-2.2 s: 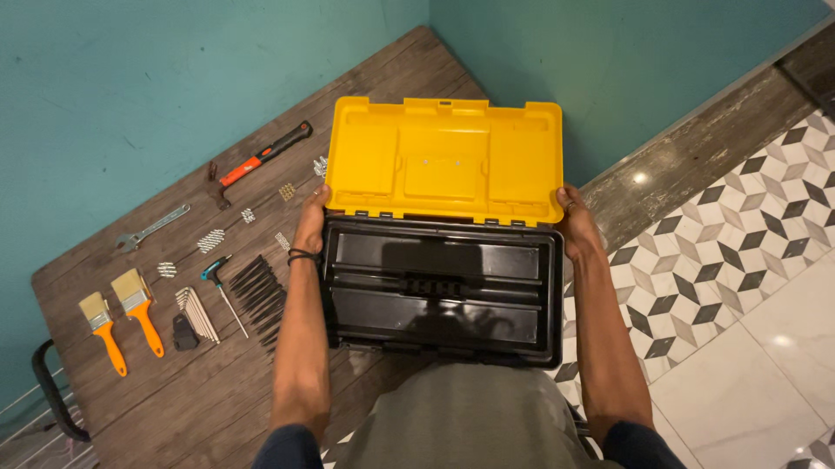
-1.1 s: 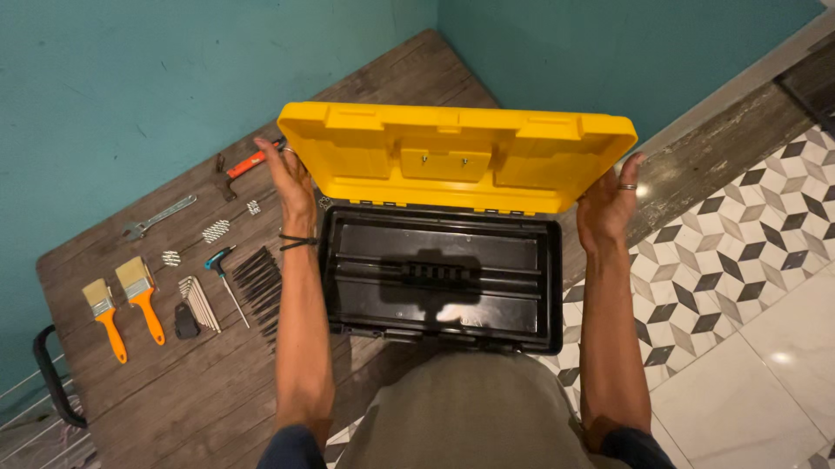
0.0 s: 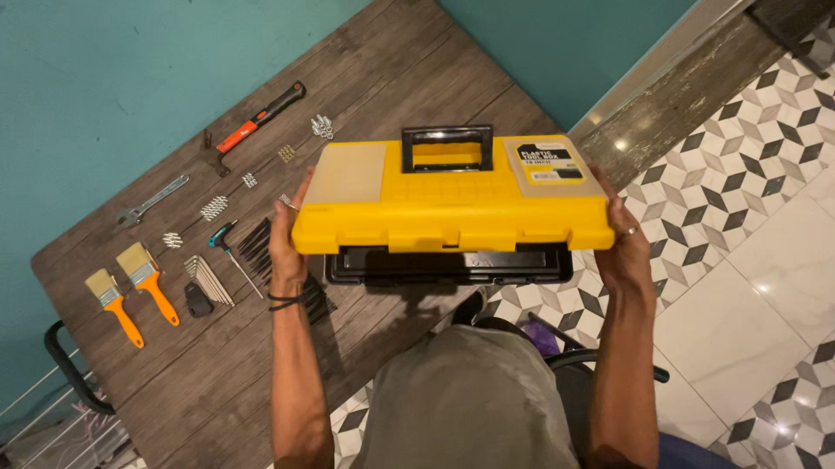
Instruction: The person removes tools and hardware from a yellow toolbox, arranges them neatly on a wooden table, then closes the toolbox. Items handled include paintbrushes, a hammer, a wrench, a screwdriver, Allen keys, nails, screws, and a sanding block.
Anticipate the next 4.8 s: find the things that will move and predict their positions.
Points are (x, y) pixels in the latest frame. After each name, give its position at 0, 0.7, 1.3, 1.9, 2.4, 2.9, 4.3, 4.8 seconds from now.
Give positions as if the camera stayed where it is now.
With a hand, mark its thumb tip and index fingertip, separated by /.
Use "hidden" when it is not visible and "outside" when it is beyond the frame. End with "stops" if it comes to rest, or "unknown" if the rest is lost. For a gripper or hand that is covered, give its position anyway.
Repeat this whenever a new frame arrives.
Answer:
yellow and black plastic toolbox: (450, 206) (450, 231) (453, 235) (457, 230) (467, 207) (477, 178) (483, 180) (484, 175)
left hand: (276, 202)/(315, 173) (316, 249)/(323, 214) (341, 254)/(330, 230) (348, 280)/(345, 271) (372, 275)/(352, 258) (402, 271)/(370, 266) (444, 278)/(439, 284) (434, 298)/(437, 282)
right hand: (620, 195)/(594, 174) (585, 245)/(580, 215) (561, 255)/(580, 232) (570, 253)/(583, 240) (588, 203)/(593, 196) (598, 149)/(598, 146) (465, 267)/(440, 238) (464, 268)/(438, 236)

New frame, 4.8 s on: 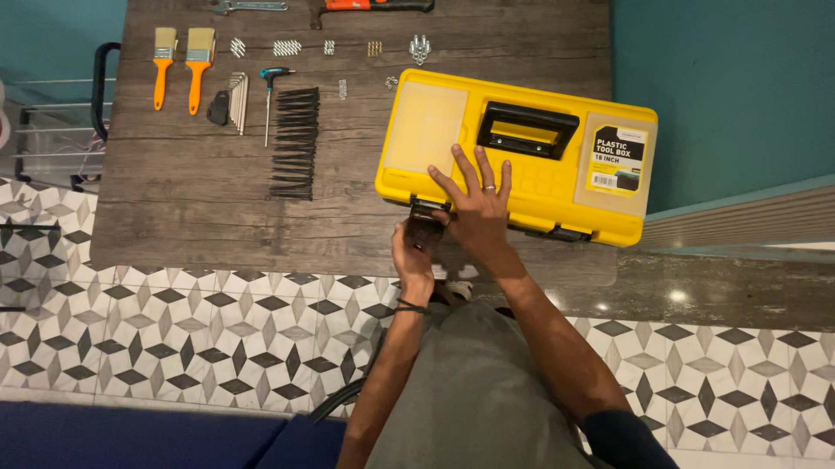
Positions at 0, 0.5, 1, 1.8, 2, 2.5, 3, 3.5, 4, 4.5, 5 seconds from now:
left hand: (399, 227)/(413, 218) (422, 219)/(423, 214) (423, 211)/(423, 217) (429, 218)/(365, 187) (431, 221)/(380, 174) (423, 210)/(379, 178) (428, 221)/(383, 190) (496, 258)/(495, 244) (549, 256)/(543, 245) (551, 255)/(545, 260) (551, 248)/(551, 262)
right hand: (435, 217)/(432, 170) (429, 221)/(432, 169) (430, 207)/(430, 168) (433, 211)/(429, 169) (432, 213)/(428, 171) (433, 213)/(429, 174) (433, 213)/(429, 172) (535, 249)/(535, 242) (564, 254)/(581, 246) (564, 250)/(574, 241) (592, 249)/(576, 239)

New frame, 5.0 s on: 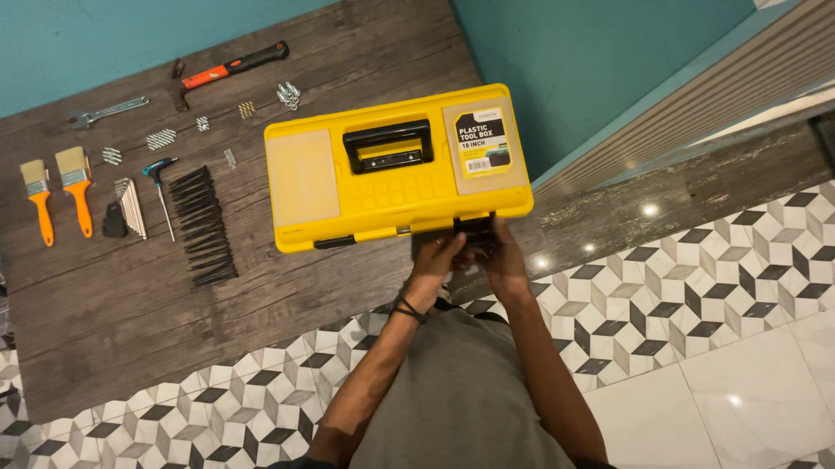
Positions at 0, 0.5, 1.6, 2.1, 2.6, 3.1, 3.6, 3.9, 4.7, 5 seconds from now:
yellow and black plastic toolbox: (397, 168) (397, 164) (398, 167) (397, 164) (397, 165) (394, 167) (395, 171) (399, 175) (403, 205) (413, 209)
left hand: (460, 236)/(468, 248) (467, 252)/(454, 246) (473, 220)/(468, 183) (473, 221)/(468, 183) (471, 224)/(467, 184) (457, 224)/(466, 188) (469, 239)/(463, 196) (417, 251)/(378, 230) (434, 270)/(352, 246) (435, 260)/(352, 226)
right hand: (497, 223)/(483, 219) (485, 234)/(484, 217) (474, 231)/(516, 207) (473, 235)/(508, 162) (472, 232)/(508, 165) (477, 224)/(504, 167) (477, 227)/(507, 172) (500, 180)/(513, 164) (473, 164)/(484, 146) (505, 200)/(518, 184)

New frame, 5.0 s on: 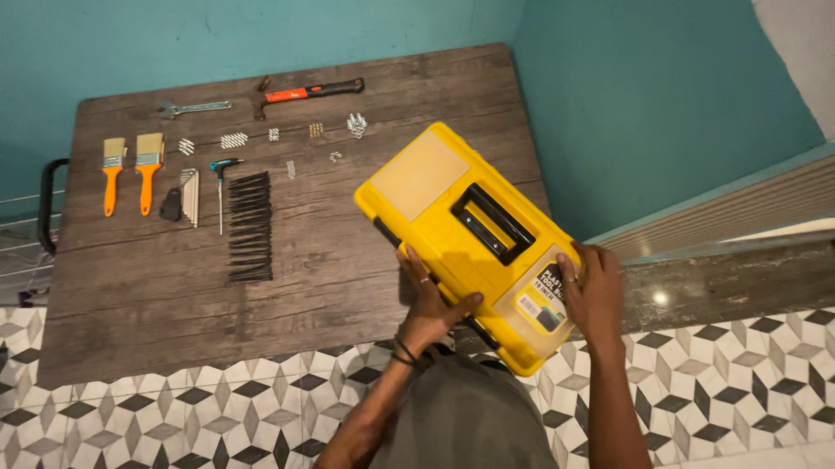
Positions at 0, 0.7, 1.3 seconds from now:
yellow and black plastic toolbox: (472, 248) (476, 207) (468, 205)
left hand: (478, 300)/(404, 252) (437, 229)/(420, 194) (429, 294)/(407, 262)
right hand: (563, 256)/(575, 243) (503, 274)/(540, 254) (472, 319)/(526, 261)

